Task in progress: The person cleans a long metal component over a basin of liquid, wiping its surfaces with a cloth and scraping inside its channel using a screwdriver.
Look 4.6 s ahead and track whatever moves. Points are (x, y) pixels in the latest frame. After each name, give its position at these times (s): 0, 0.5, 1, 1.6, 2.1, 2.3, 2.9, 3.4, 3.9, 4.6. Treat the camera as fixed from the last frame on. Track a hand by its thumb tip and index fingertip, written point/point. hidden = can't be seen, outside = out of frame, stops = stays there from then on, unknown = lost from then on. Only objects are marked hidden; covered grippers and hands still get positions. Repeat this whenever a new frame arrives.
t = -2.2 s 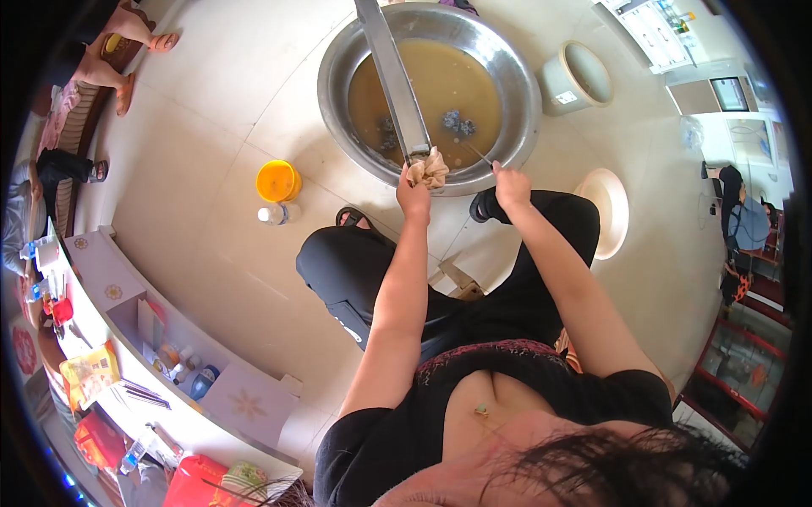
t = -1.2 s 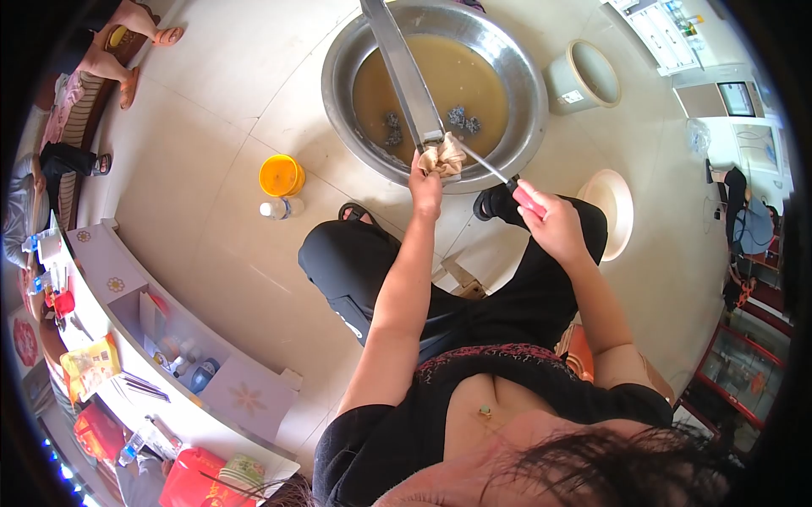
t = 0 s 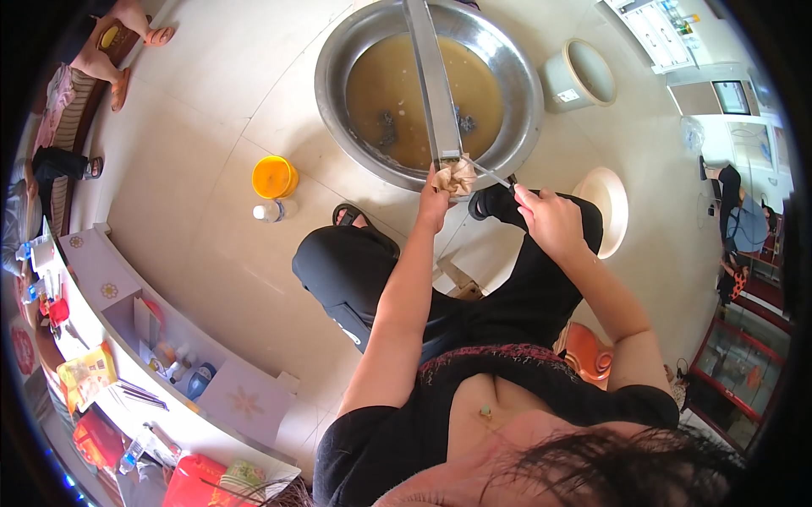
long metal channel: (433, 79) (412, 93) (410, 101) (416, 96) (412, 94) (412, 97) (414, 91) (409, 94) (412, 80) (421, 90)
beige cloth: (454, 176) (418, 181) (420, 178) (425, 180) (421, 177) (420, 178) (421, 180) (416, 179) (420, 169) (401, 121)
red-handled screwdriver: (511, 185) (456, 180) (435, 188) (432, 191) (433, 188) (430, 189) (424, 202) (455, 134) (577, 146) hidden
left hand: (448, 194)/(438, 163) (403, 185)/(391, 196) (409, 183)/(395, 205) (411, 188)/(407, 197) (409, 188)/(403, 194) (408, 187)/(403, 194) (406, 190)/(401, 197) (410, 186)/(413, 196) (419, 180)/(413, 176) (401, 129)/(394, 134)
right hand: (525, 207)/(522, 188) (472, 194)/(465, 181) (462, 199)/(454, 187) (451, 204)/(450, 187) (448, 198)/(445, 187) (448, 201)/(442, 186) (435, 212)/(432, 208) (467, 152)/(465, 148) (577, 161)/(574, 162) (539, 144)/(537, 132)

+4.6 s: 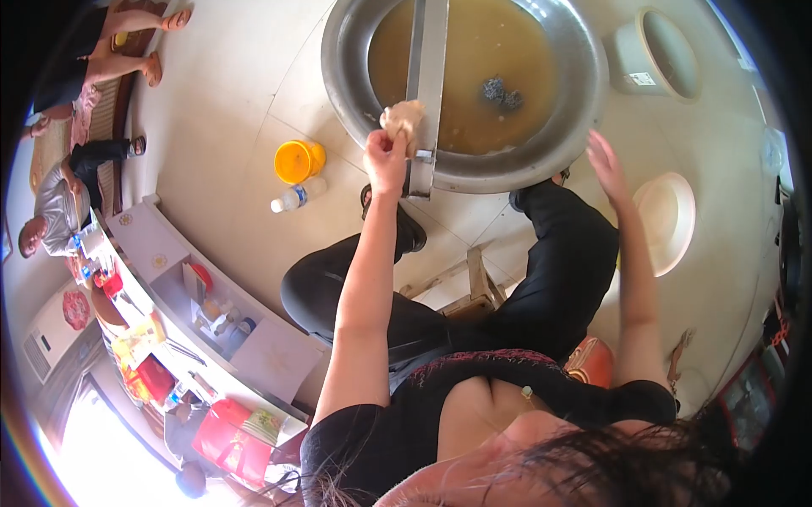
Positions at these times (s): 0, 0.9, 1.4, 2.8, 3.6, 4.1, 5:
long metal channel: (428, 79) (429, 84) (429, 80) (395, 53) (394, 47) stops
beige cloth: (402, 120) hidden hidden (374, 127) (393, 122) (408, 118) (392, 176)
left hand: (401, 132)/(395, 137) (397, 175)/(410, 173) (418, 191)/(422, 191) (366, 175)/(363, 166) (374, 165)/(373, 162) (365, 166)/(368, 162) (367, 165)/(363, 162)
right hand: (588, 151)/(590, 132) (414, 202)/(407, 195) (424, 224)/(416, 217) (400, 128)/(391, 115) (377, 138)/(384, 130) (405, 98)/(410, 83) (391, 167)/(388, 162)

